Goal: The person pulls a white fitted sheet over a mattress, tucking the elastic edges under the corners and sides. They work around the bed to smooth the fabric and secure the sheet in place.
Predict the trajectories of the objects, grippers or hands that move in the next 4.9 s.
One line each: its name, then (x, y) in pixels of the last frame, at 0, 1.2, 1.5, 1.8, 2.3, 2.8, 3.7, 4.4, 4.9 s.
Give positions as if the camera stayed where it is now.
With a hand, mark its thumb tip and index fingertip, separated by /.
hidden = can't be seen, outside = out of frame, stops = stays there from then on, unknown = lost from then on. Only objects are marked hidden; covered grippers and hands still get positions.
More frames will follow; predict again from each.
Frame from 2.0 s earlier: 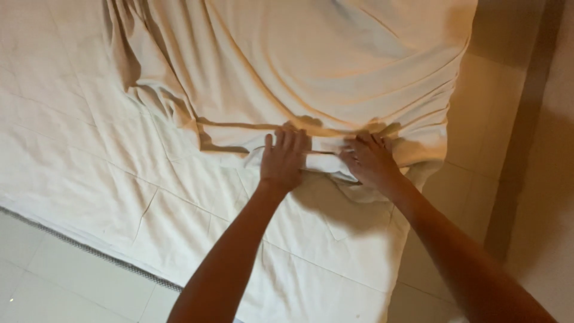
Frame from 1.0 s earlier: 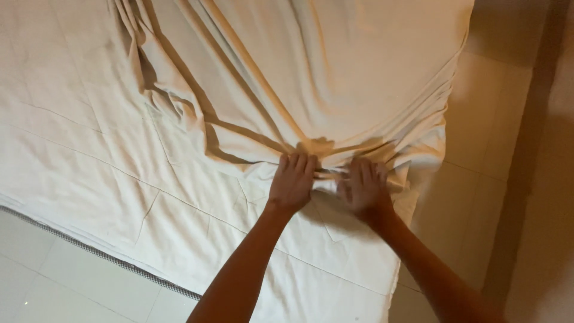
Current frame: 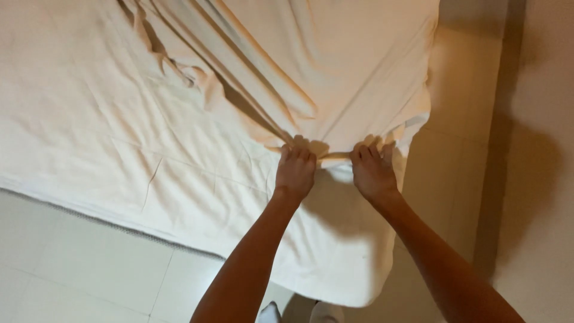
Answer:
white fitted sheet: (305, 67) (310, 61) (306, 59) (302, 60) (313, 52) (310, 49) (302, 56) (309, 74) (310, 79)
left hand: (308, 169)/(307, 161) (298, 135)/(297, 124) (295, 151)/(293, 141) (293, 169)/(297, 155) (298, 174)/(301, 166) (306, 184)/(307, 155) (301, 181)/(299, 171) (317, 195)/(320, 176) (308, 190)/(318, 170)
right hand: (358, 165)/(358, 150) (340, 154)/(346, 137) (347, 165)/(348, 153) (348, 183)/(349, 171) (339, 188)/(353, 175) (343, 181)/(346, 172) (335, 195)/(347, 184) (338, 201)/(348, 198) (341, 210)/(337, 200)

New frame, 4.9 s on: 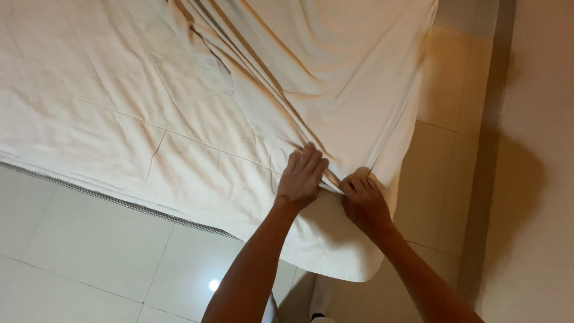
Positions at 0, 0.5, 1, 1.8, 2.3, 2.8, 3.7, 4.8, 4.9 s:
white fitted sheet: (323, 72) (321, 76) (318, 82) (323, 81) (326, 76) (323, 62) (322, 68) (329, 119) (321, 118)
left hand: (316, 177)/(327, 158) (315, 194)/(315, 180) (308, 174)/(308, 160) (323, 156)/(329, 131) (302, 112)/(301, 99) (314, 114)/(321, 99) (331, 133)/(334, 122) (332, 232)/(331, 229) (334, 236)/(332, 235)
right hand: (347, 195)/(344, 186) (343, 186)/(345, 186) (356, 182)/(357, 169) (372, 122)/(374, 108) (370, 123)/(370, 119) (374, 100)/(373, 99) (348, 139)/(349, 136) (359, 241)/(363, 240) (362, 241)/(364, 237)

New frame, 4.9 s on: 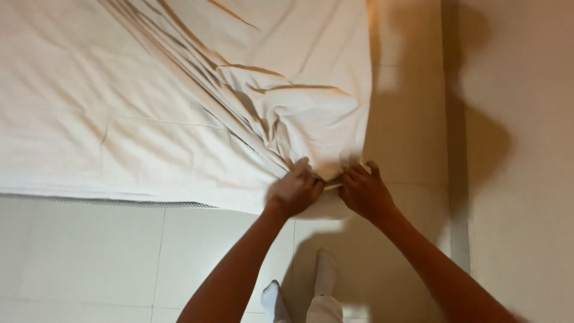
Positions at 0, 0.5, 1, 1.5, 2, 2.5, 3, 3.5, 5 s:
white fitted sheet: (278, 67) (260, 38) (265, 8) outside (246, 1) outside (228, 9) (225, 13) outside
left hand: (315, 190)/(314, 189) (292, 161)/(293, 136) (237, 145)/(236, 124) (192, 101)/(197, 76) (185, 99)/(188, 91) (175, 126)/(177, 124) (176, 86)/(173, 56) (171, 89)/(172, 82) (132, 73)/(130, 75)
right hand: (344, 189)/(346, 184) (311, 157)/(311, 145) (264, 127)/(270, 103) (222, 107)/(225, 102) (217, 117)/(224, 114) (194, 81)/(204, 65) (211, 73)/(209, 58) (181, 58)/(186, 52) (181, 82)/(181, 74)

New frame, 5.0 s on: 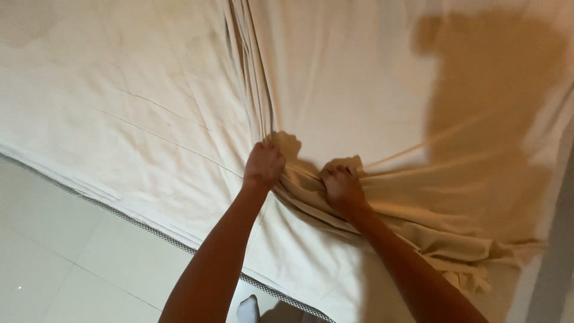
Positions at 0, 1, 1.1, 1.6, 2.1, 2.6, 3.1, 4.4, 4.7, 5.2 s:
white fitted sheet: (404, 126) (358, 71) (357, 66) (354, 59) (348, 55) (353, 33) (352, 27) outside outside outside
left hand: (276, 162)/(271, 161) (246, 124)/(244, 105) (239, 112)/(237, 99) (232, 94)/(241, 73) (234, 115)/(233, 109) (242, 122)/(244, 103) (219, 91)/(233, 60) (211, 33)/(213, 27) (208, 9)/outside (215, 6)/(216, 7)
right hand: (321, 189)/(321, 179) (256, 104)/(266, 101) (258, 107)/(267, 107) (255, 131)/(258, 129) (239, 90)/(248, 86) (247, 94)/(254, 94) (235, 99)/(247, 101) (217, 56)/(224, 48) (220, 11)/(226, 13) (221, 16)/(222, 19)

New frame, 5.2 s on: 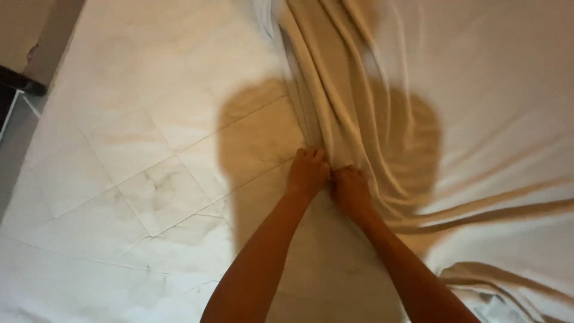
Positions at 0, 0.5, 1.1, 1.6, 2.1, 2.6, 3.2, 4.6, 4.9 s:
white fitted sheet: (439, 135) (426, 150) (416, 148) (392, 143) (392, 145) (397, 128) (402, 120) (353, 104) (379, 107)
left hand: (322, 169)/(318, 165) (306, 161)/(309, 150) (310, 169)/(315, 161) (307, 156)/(311, 143) (303, 160)/(307, 152) (304, 157)/(305, 156) (307, 129)/(306, 117) (277, 136)/(289, 127) (292, 138)/(297, 131)
right hand: (332, 182)/(331, 181) (307, 188)/(312, 190) (311, 195)/(312, 185) (310, 182)/(321, 168) (315, 181)/(325, 167) (320, 181)/(327, 175) (331, 158)/(344, 144) (290, 183)/(302, 165) (292, 167)/(306, 149)

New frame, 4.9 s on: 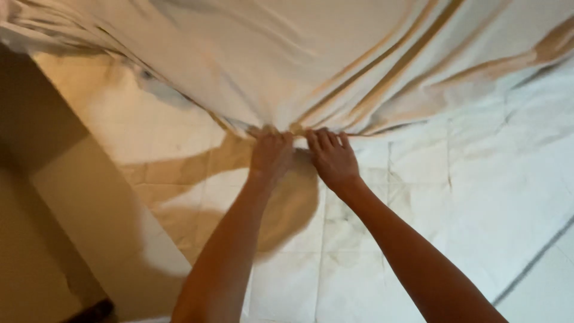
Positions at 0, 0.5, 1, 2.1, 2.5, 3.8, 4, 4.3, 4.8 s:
white fitted sheet: (314, 54) (289, 66) (302, 62) (265, 82) (276, 70) (339, 49) (338, 49) (349, 43) (330, 41)
left hand: (285, 144)/(281, 138) (252, 160)/(250, 145) (252, 116)/(249, 105) (258, 188)/(253, 168) (230, 137)/(229, 128) (263, 155)/(262, 151) (269, 167)/(269, 165) (270, 171)/(271, 172) (231, 145)/(231, 132)
right hand: (315, 152)/(311, 130) (335, 147)/(339, 134) (302, 151)/(291, 128) (290, 177)/(287, 167) (298, 150)/(290, 128) (302, 174)/(310, 169) (317, 178)/(320, 177) (322, 174)/(322, 175) (269, 158)/(276, 145)

